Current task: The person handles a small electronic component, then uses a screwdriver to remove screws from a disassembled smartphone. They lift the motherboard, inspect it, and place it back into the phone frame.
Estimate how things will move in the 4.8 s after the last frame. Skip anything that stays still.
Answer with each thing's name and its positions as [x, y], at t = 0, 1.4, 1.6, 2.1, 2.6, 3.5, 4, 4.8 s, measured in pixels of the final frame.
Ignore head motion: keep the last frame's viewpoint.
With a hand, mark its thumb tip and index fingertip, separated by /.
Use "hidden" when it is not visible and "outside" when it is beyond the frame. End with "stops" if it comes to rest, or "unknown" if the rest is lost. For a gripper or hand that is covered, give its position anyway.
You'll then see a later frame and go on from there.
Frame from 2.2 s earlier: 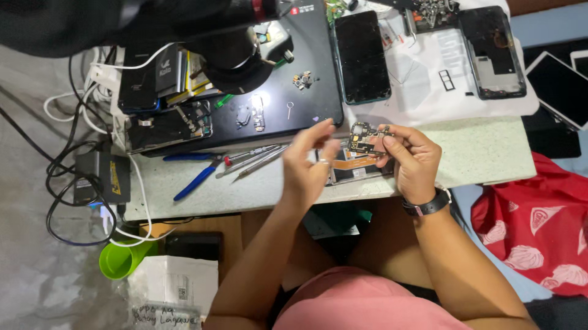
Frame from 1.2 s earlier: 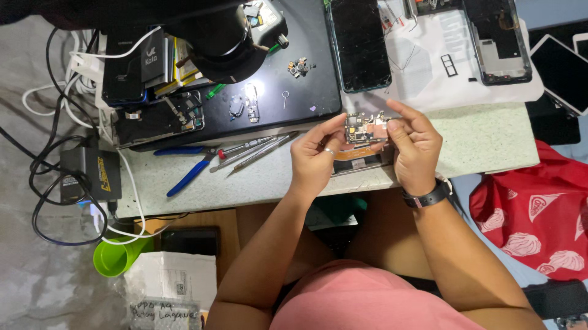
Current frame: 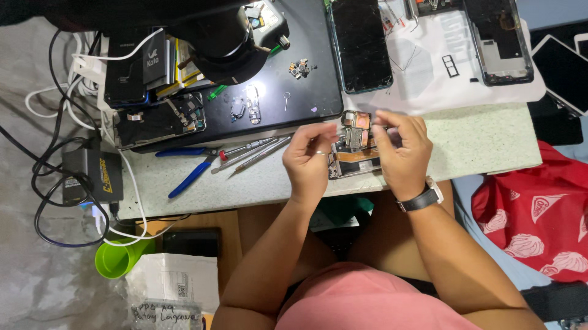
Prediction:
small phone motherboard: [358, 130] [575, 327] [575, 327] hidden hidden hidden hidden hidden
phone frame with black screen and orange flex cables: [358, 159] [358, 159] [358, 159] [358, 159] [358, 159] [358, 159] [386, 159] [394, 153]
left hand: [327, 137]/[331, 127] [339, 146]/[343, 142] [337, 145]/[343, 142] [342, 159]/[348, 156] [354, 171]/[362, 167] [353, 161]/[361, 160] [365, 190]/[356, 163] [368, 189]/[361, 159]
right hand: [373, 126]/[378, 111] [501, 279]/[506, 281] [501, 275]/[506, 276] [503, 230]/[507, 229] [519, 187]/[522, 184] [530, 200]/[539, 195] [418, 155]/[433, 136] [437, 143]/[446, 120]

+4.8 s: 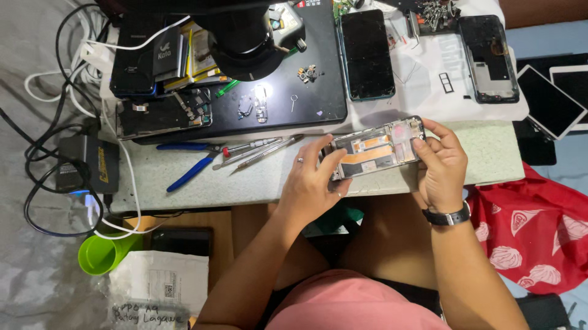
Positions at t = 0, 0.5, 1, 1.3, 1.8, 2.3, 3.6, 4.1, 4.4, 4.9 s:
phone frame with black screen and orange flex cables: [374, 149] [373, 151] [371, 149] [373, 149] [374, 153] [337, 139] [472, 144] [462, 141] [464, 140] [476, 134]
left hand: [348, 182]/[343, 151] [352, 183]/[338, 163] [350, 184]/[337, 163] [350, 183]/[338, 160] [338, 197]/[332, 172] [303, 169]/[323, 178] [328, 182]/[332, 172] [329, 184]/[332, 175] [331, 182]/[331, 175] [334, 165]/[333, 159]
right hand: [414, 142]/[422, 120] [420, 138]/[421, 119] [421, 136]/[422, 117] [422, 135]/[423, 117] [431, 151]/[419, 124] [354, 149]/[374, 107] [486, 157]/[529, 148] [468, 151]/[480, 143] [422, 166]/[465, 144] [429, 140]/[464, 123]

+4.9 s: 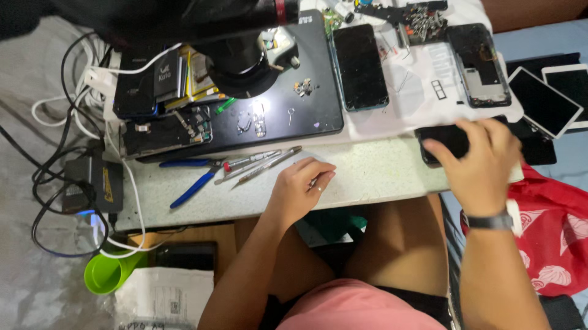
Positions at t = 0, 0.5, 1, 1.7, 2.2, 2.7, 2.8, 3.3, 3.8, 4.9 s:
teal smartphone: [359, 67] [358, 71] [389, 108] [358, 131] [361, 133] [378, 137] [378, 137] [377, 129] [363, 121] [365, 133]
left hand: [332, 176]/[331, 170] [328, 177]/[327, 174] [337, 165]/[336, 150] [361, 172]/[351, 131] [363, 151]/[354, 117] [373, 179]/[379, 163] [373, 180]/[379, 162] [380, 155]/[376, 135] [360, 140]/[357, 121] [365, 145]/[367, 124]
right hand: [424, 147]/[456, 129] [349, 104]/[369, 74] [419, 150]/[393, 119] [362, 180]/[367, 142] [359, 188]/[369, 146] [434, 150]/[381, 124] [434, 151]/[381, 125] [399, 150]/[376, 129] [368, 150]/[375, 111] [370, 145]/[379, 102]

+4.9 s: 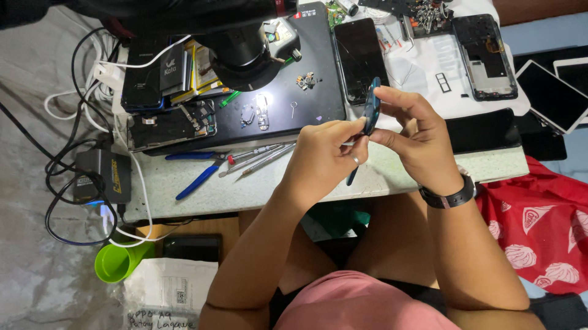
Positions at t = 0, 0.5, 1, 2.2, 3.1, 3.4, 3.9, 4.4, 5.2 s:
teal smartphone: [366, 126] [368, 126] [370, 122] [372, 118] [380, 117] [379, 118] [372, 120] [370, 117] [382, 116]
left hand: [367, 139]/[368, 116] [367, 138]/[368, 122] [370, 131]/[372, 116] [376, 114]/[376, 101] [382, 123]/[380, 116] [383, 114]/[383, 99] [377, 123]/[377, 96] [370, 122]/[371, 94] [366, 145]/[366, 125]
right hand: [372, 138]/[381, 93] [374, 135]/[385, 94] [374, 129]/[386, 89] [386, 107]/[392, 72] [384, 120]/[400, 87] [384, 118]/[398, 84] [373, 129]/[387, 93] [367, 126]/[385, 94] [400, 107]/[421, 81]

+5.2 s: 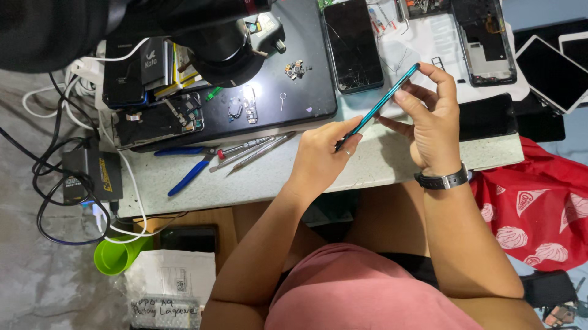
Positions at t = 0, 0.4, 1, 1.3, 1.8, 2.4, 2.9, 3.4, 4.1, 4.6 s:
teal smartphone: [378, 106] [378, 106] [377, 105] [381, 105] [386, 129] [383, 136] [384, 137] [380, 137] stops
left hand: [360, 137]/[360, 117] [361, 137]/[361, 116] [361, 139]/[361, 118] [363, 139]/[362, 120] [290, 162]/[288, 160] [202, 155]/[200, 148] [228, 155]/[230, 156] [230, 151]/[234, 143] [252, 150]/[260, 135] [262, 146]/[264, 145]
right hand: [397, 96]/[420, 66] [393, 102]/[421, 66] [394, 100]/[420, 65] [394, 100]/[423, 66] [407, 123]/[434, 96] [413, 136]/[425, 115] [415, 136]/[427, 115] [411, 135]/[422, 116] stops

